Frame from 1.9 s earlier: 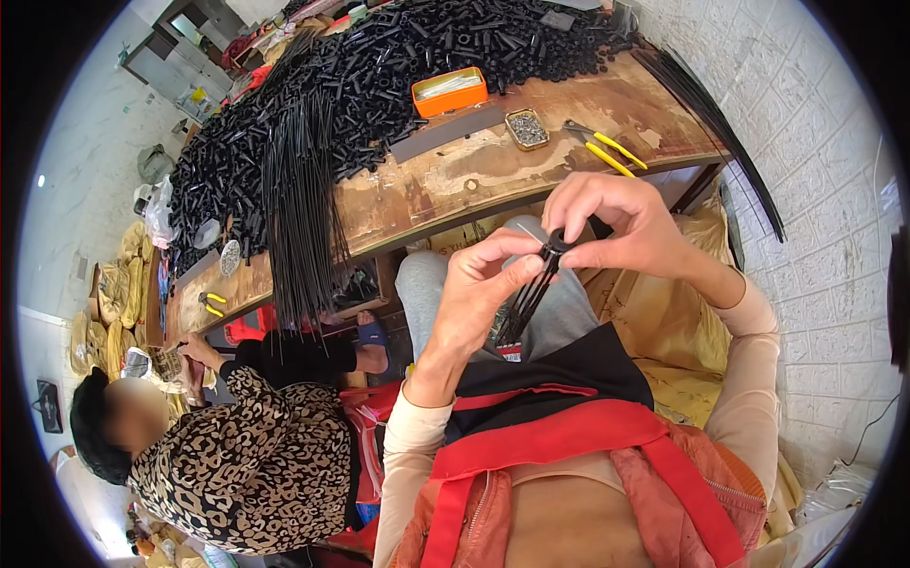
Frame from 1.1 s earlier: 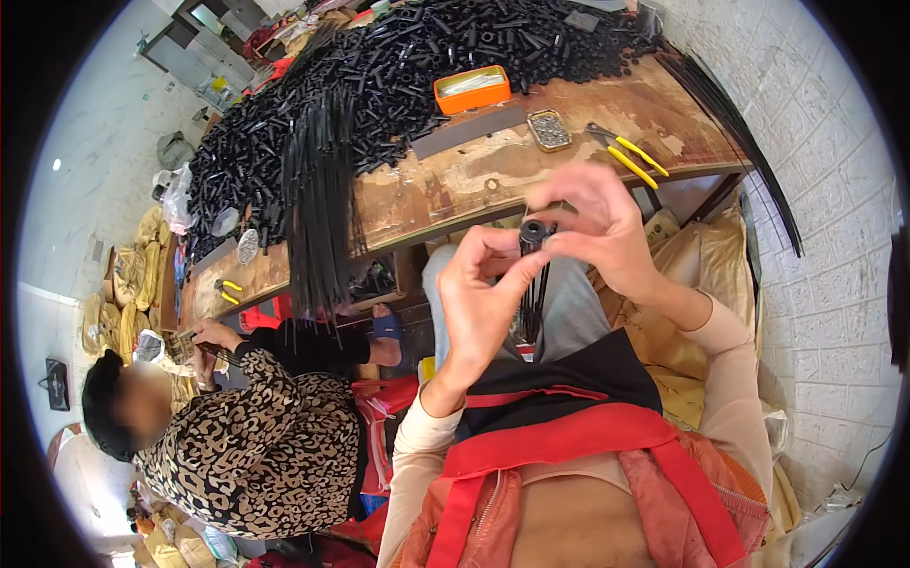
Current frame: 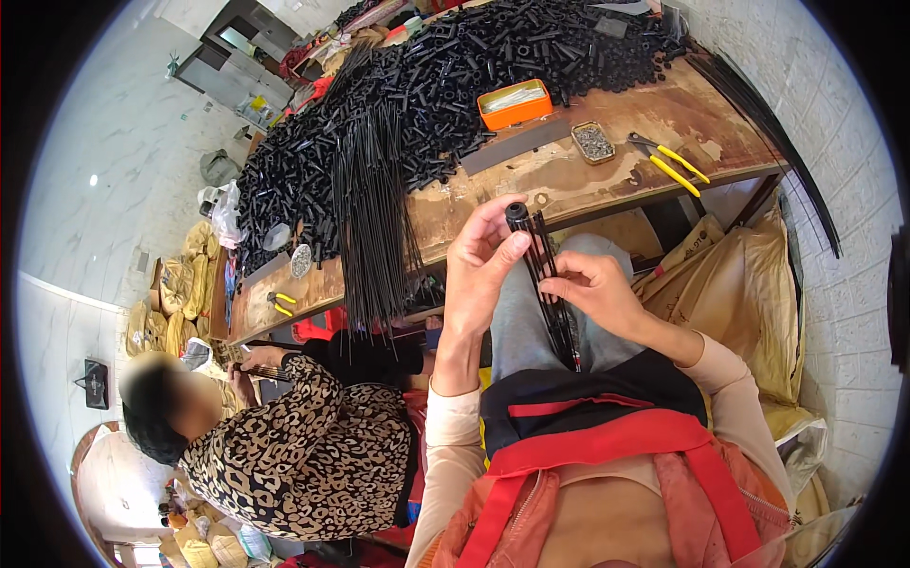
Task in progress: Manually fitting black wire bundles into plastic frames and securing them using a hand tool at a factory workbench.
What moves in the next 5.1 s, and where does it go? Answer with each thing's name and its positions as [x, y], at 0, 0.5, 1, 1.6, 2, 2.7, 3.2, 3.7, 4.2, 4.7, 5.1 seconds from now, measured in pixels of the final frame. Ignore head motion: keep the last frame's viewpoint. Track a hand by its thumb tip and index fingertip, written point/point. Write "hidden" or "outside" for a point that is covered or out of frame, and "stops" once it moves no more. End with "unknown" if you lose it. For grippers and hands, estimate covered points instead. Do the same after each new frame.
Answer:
black rib bundle with round plastic hub: [540, 270] [516, 257] [529, 274] [539, 253] [544, 286] [542, 318] [551, 332] [552, 313] [544, 301] stops
yellow-handled cutting pliers: [667, 160] [667, 160] [667, 160] [654, 150] [662, 189] [587, 289] [610, 329] [606, 301] [602, 289] [599, 285] [598, 295]
left hand: [530, 236]/[519, 201] [503, 223]/[498, 194] [522, 237]/[520, 217] [535, 222]/[535, 206] [547, 250]/[544, 256] [562, 312]/[557, 267] [576, 343]/[583, 302] [574, 323]/[581, 283] [562, 301]/[575, 275] [559, 294]/[569, 269] [556, 291]/[552, 285]
right hand: [544, 286]/[547, 285] [522, 273]/[524, 267] [530, 288]/[531, 284] [663, 178]/[672, 153] [651, 194]/[639, 196] [625, 279]/[578, 255] [624, 370]/[618, 331] [631, 328]/[622, 284] [625, 327]/[620, 293] [619, 314]/[613, 277] [611, 310]/[616, 309]

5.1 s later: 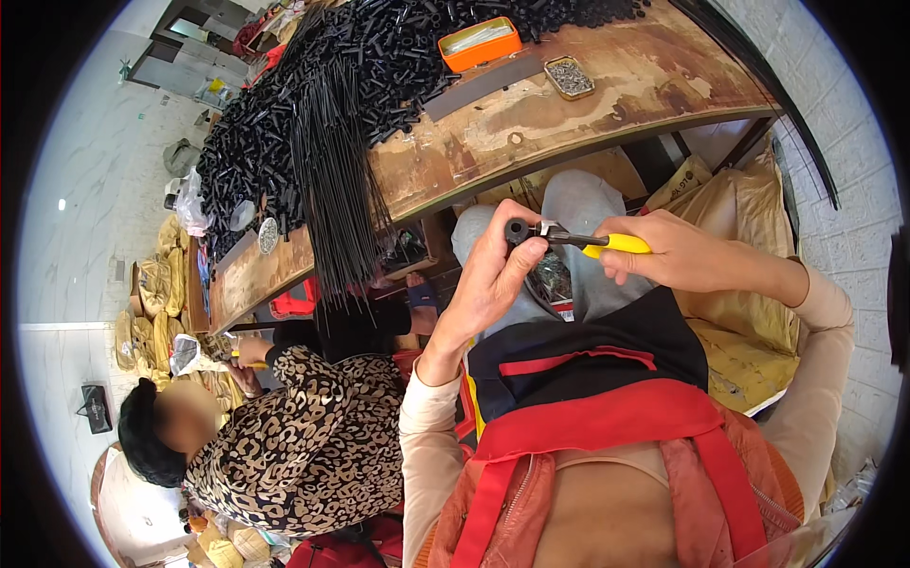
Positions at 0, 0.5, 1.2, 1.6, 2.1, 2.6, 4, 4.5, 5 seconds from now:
black rib bundle with round plastic hub: [529, 248] [503, 234] [526, 226] [533, 242] [539, 269] [544, 265] [525, 252] [524, 246] [547, 240]
yellow-handled cutting pliers: [591, 241] [587, 138] [561, 62] [593, 79] [617, 200] [611, 196] [590, 236] [601, 235] [619, 228]
left hand: [542, 239]/[535, 232] [482, 190]/[492, 175] [526, 199]/[532, 176] [524, 213]/[536, 183] [521, 237]/[556, 199] [521, 228]/[553, 200] [494, 201]/[541, 213] [499, 210]/[546, 215] [529, 201]/[569, 208]
right hand: [605, 258]/[610, 255] [603, 135]/[596, 122] [578, 74]/[580, 71] [575, 116]/[573, 119] [572, 235]/[572, 221] [569, 231]/[567, 213] [601, 250]/[579, 226] [606, 249]/[626, 264] [621, 245]/[623, 241]

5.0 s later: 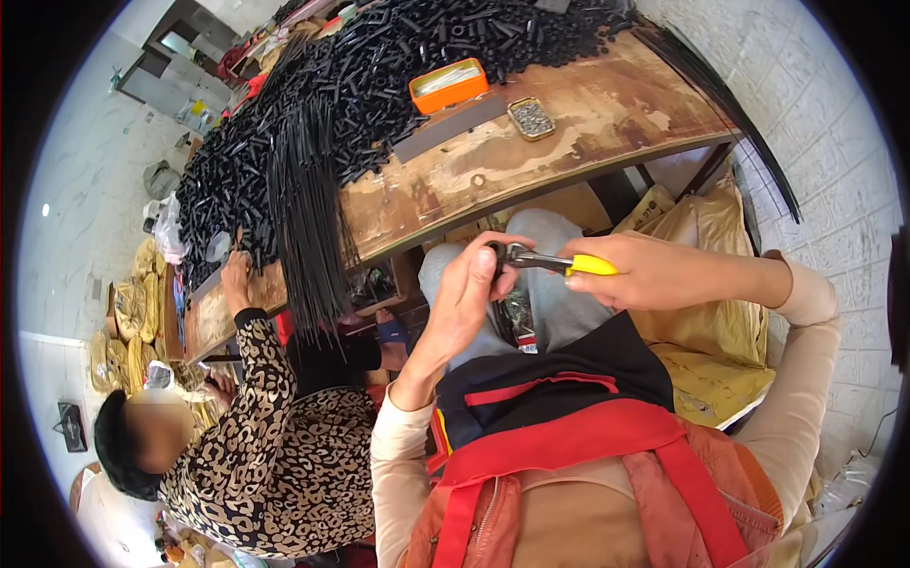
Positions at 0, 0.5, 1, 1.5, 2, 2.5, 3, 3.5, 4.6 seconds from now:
black rib bundle with round plastic hub: [502, 278] [250, 294] hidden hidden hidden hidden hidden hidden hidden
yellow-handled cutting pliers: [569, 264] [599, 117] [614, 118] stops
bundle of long black hinged ribs: hidden hidden [722, 103] [720, 89] [684, 4] [535, 67] [419, 153] [447, 229] [454, 188]
left hand: [484, 243]/[523, 247] [133, 195]/[193, 153] [406, 330]/[408, 328] [443, 362]/[440, 351] [468, 318]/[462, 291] [543, 107]/[558, 98] [425, 210]/[468, 200] [419, 221]/[478, 203] [460, 182]/[487, 156]
right hand: [572, 279]/[575, 275] [610, 122]/[614, 114] [718, 110]/[726, 108] [717, 93]/[724, 94] [671, 7]/[682, 21] outside/[478, 4] outside/[360, 2] [491, 204]/[464, 178] outside

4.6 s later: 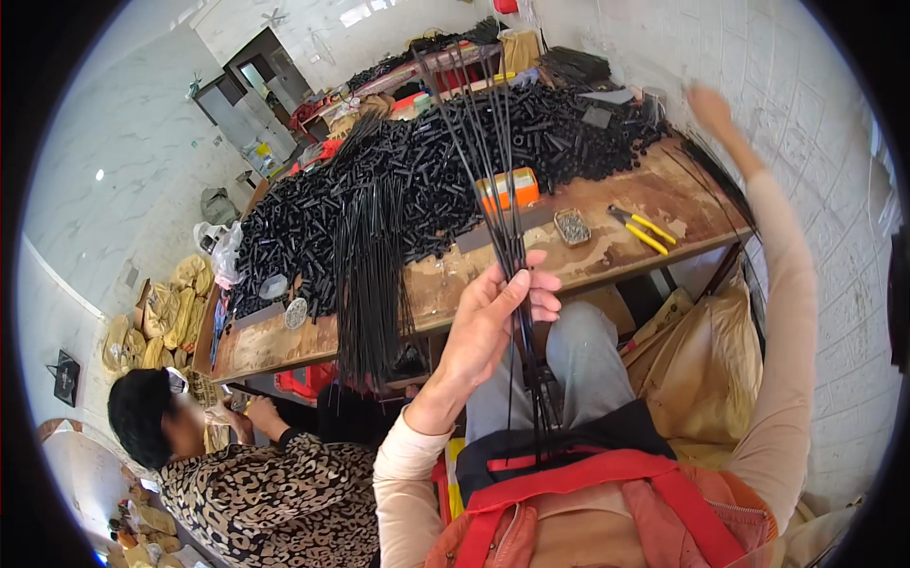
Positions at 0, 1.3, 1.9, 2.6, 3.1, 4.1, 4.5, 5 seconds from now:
bundle of long black hinged ribs: [516, 277] [525, 280] [524, 261] [502, 270] [489, 238] [501, 265] stops
left hand: [522, 273]/[541, 257] [518, 266]/[541, 253] [481, 268]/[526, 266] [491, 288]/[494, 271] [496, 273]/[494, 250] [501, 251]/[498, 231] [495, 251]/[497, 237] [494, 254]/[495, 241]
right hand: [688, 91]/[695, 93] [486, 180]/[466, 187] [519, 275]/[509, 276] [509, 309]/[499, 304] [506, 186]/[509, 184] [525, 231]/[520, 224] [531, 245]/[505, 231] [532, 249]/[505, 239]

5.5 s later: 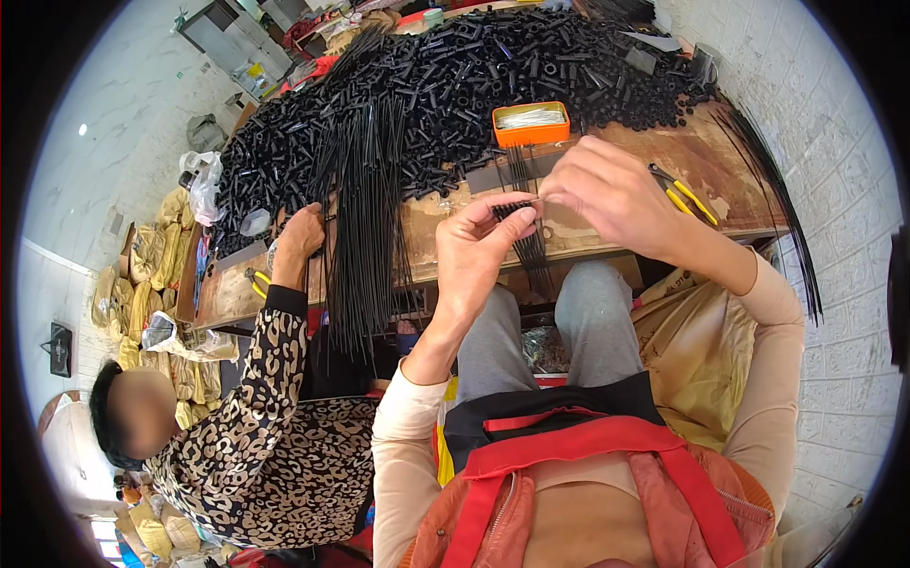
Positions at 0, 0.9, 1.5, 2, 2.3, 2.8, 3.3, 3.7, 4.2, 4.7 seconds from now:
thin silver tie wire: [537, 203] [531, 215] [514, 202] [509, 229] [493, 251] [487, 266] [491, 264] [494, 263] stops
left hand: [528, 212]/[531, 197] [520, 227]/[525, 199] [524, 220]/[529, 190] [541, 277]/[540, 230] [543, 273]/[551, 228] [543, 275]/[553, 223] unknown
right hand: [563, 201]/[552, 185] [560, 219]/[539, 208] [530, 194]/[521, 182] [565, 149]/[562, 149] [551, 151]/[540, 145] [545, 154]/[532, 147] [532, 147]/[533, 145] [556, 145]/[556, 142] [545, 148]/[541, 144] [534, 119]/[535, 116]

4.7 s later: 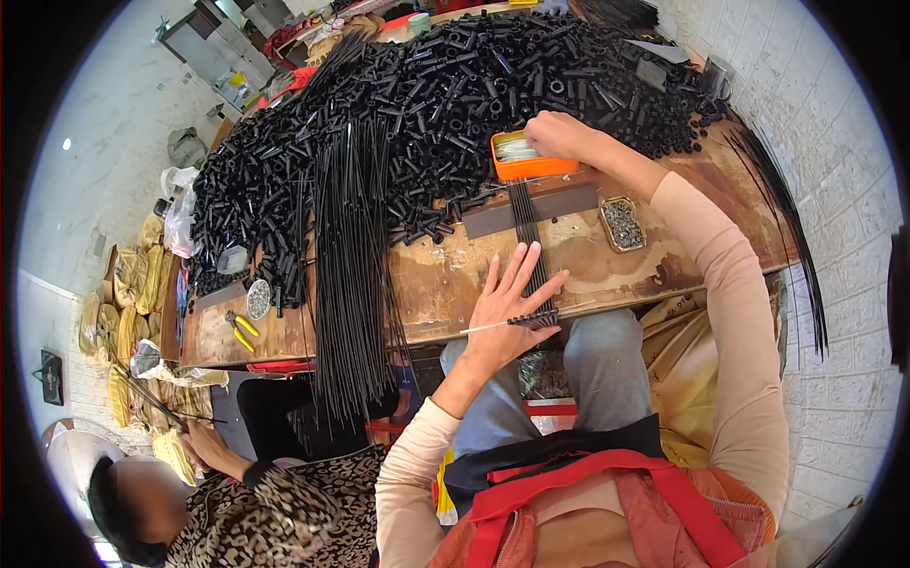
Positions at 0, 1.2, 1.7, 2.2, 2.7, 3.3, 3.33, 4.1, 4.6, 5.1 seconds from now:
bundle of long black hinged ribs: [530, 258] [543, 331] [544, 330] hidden hidden [545, 336] [544, 336] [554, 277] [551, 245] [643, 292]
thin silver tie wire: [503, 324] [514, 467] [515, 467] hidden hidden [519, 469] [518, 469] hidden hidden hidden
thin silver tie wire: hidden [537, 193] [537, 192] [535, 192] [532, 193] [519, 190] [518, 191] hidden hidden hidden
left hand: [554, 329]/[567, 271] [546, 325]/[561, 293] [554, 329]/[560, 291] unknown
right hand: [537, 143]/[537, 139] [564, 190]/[548, 187] [564, 190]/[545, 183] [561, 193]/[543, 186] [559, 191]/[544, 186] [541, 186]/[532, 180] [544, 186]/[535, 179] [548, 330]/[532, 325] [656, 147]/outside [662, 162]/[635, 190]

